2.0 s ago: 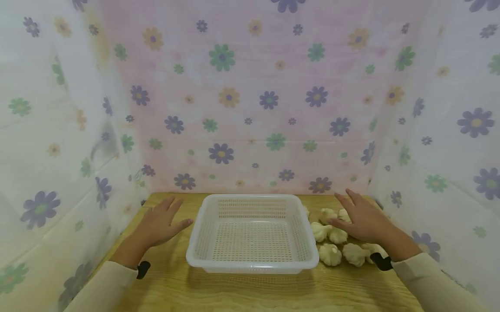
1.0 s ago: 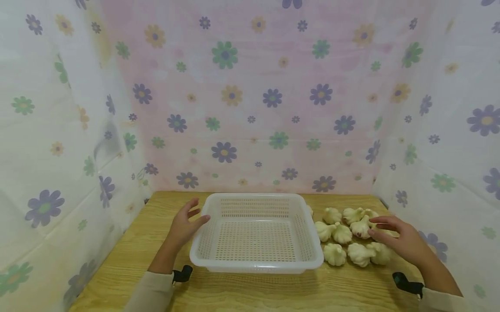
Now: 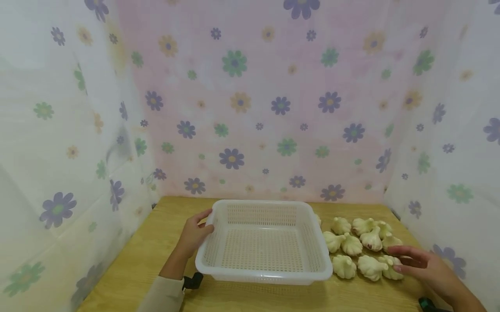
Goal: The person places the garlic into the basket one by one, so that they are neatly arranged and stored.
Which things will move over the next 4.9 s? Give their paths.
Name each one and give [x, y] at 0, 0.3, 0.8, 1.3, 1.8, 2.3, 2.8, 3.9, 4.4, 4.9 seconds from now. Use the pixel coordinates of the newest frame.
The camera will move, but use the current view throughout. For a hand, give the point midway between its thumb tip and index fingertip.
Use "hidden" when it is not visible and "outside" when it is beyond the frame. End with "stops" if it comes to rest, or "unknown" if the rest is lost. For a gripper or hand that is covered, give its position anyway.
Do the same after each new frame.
white garlic bulb: [392, 268] [392, 268] [391, 266] [386, 253] [370, 240] [348, 228] [323, 220] [276, 213] [265, 215] [255, 218]
right hand: [399, 258] [397, 260] [398, 260] [396, 248] [381, 234] [360, 222] [330, 216] [281, 210] [269, 212] [260, 214]

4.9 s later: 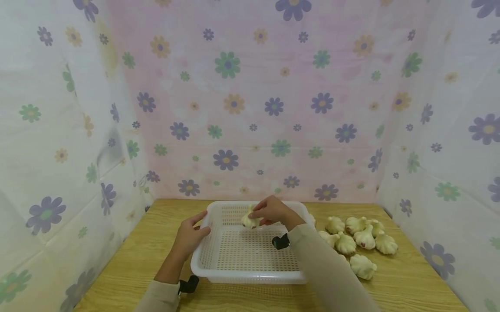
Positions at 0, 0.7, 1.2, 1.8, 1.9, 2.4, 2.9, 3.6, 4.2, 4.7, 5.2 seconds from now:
white garlic bulb: [250, 219] [235, 225] [230, 227] stops
right hand: [255, 215] [240, 222] [235, 225] [236, 227] [236, 227] [237, 224] [233, 218] [239, 210] [265, 212] [294, 214] [326, 213]

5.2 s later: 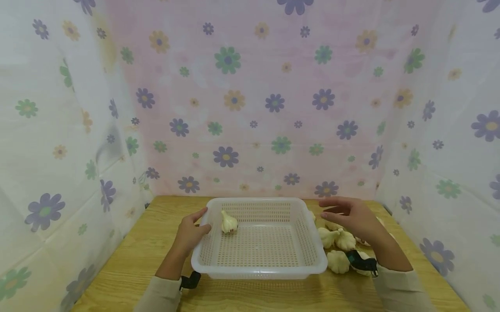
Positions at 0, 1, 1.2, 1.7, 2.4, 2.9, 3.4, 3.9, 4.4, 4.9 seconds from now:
white garlic bulb: [362, 263] [362, 263] [362, 263] [362, 263] [362, 263] [361, 263] [361, 261] [361, 259] [364, 257] [364, 246]
right hand: [326, 210] [373, 235] [373, 239] [375, 247] [374, 254] [371, 257] [371, 255] [370, 253] [373, 251] [379, 240]

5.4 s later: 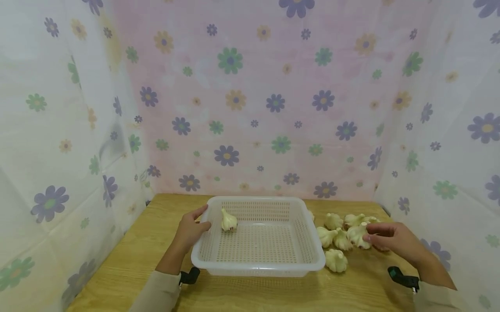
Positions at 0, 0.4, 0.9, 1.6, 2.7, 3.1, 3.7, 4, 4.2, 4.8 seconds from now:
white garlic bulb: [359, 236] [355, 224] [339, 216] [317, 212] [274, 207] [264, 211] [257, 219] [256, 221] [255, 222] [246, 222]
right hand: [373, 231] [369, 220] [352, 212] [327, 208] [282, 204] [272, 207] [264, 214] [263, 218] [261, 218] [254, 220]

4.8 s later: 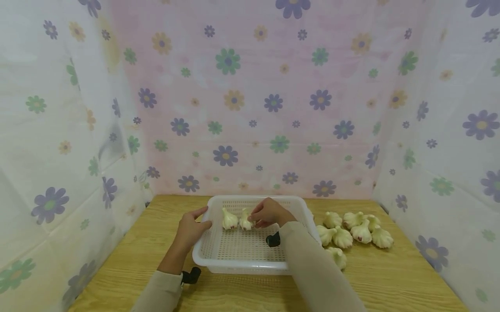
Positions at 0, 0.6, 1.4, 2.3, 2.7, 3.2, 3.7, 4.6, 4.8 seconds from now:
right hand: [254, 220] [252, 219] [252, 218] [252, 215] [253, 210] [258, 205] [274, 205] [318, 218] [321, 220]

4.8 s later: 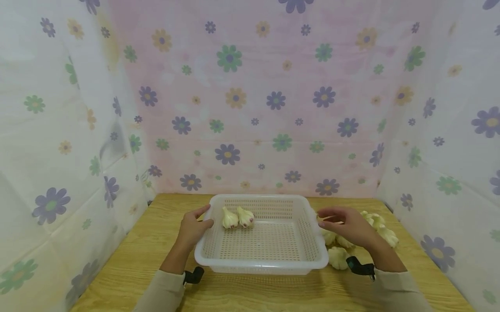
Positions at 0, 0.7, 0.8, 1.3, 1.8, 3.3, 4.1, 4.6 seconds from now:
white garlic bulb: [338, 258] [338, 258] [338, 258] [338, 258] [338, 259] [337, 251] [336, 235] [329, 220]
right hand: [325, 220] [340, 239] [339, 241] [339, 249] [339, 257] [341, 245] [342, 234] [337, 216]

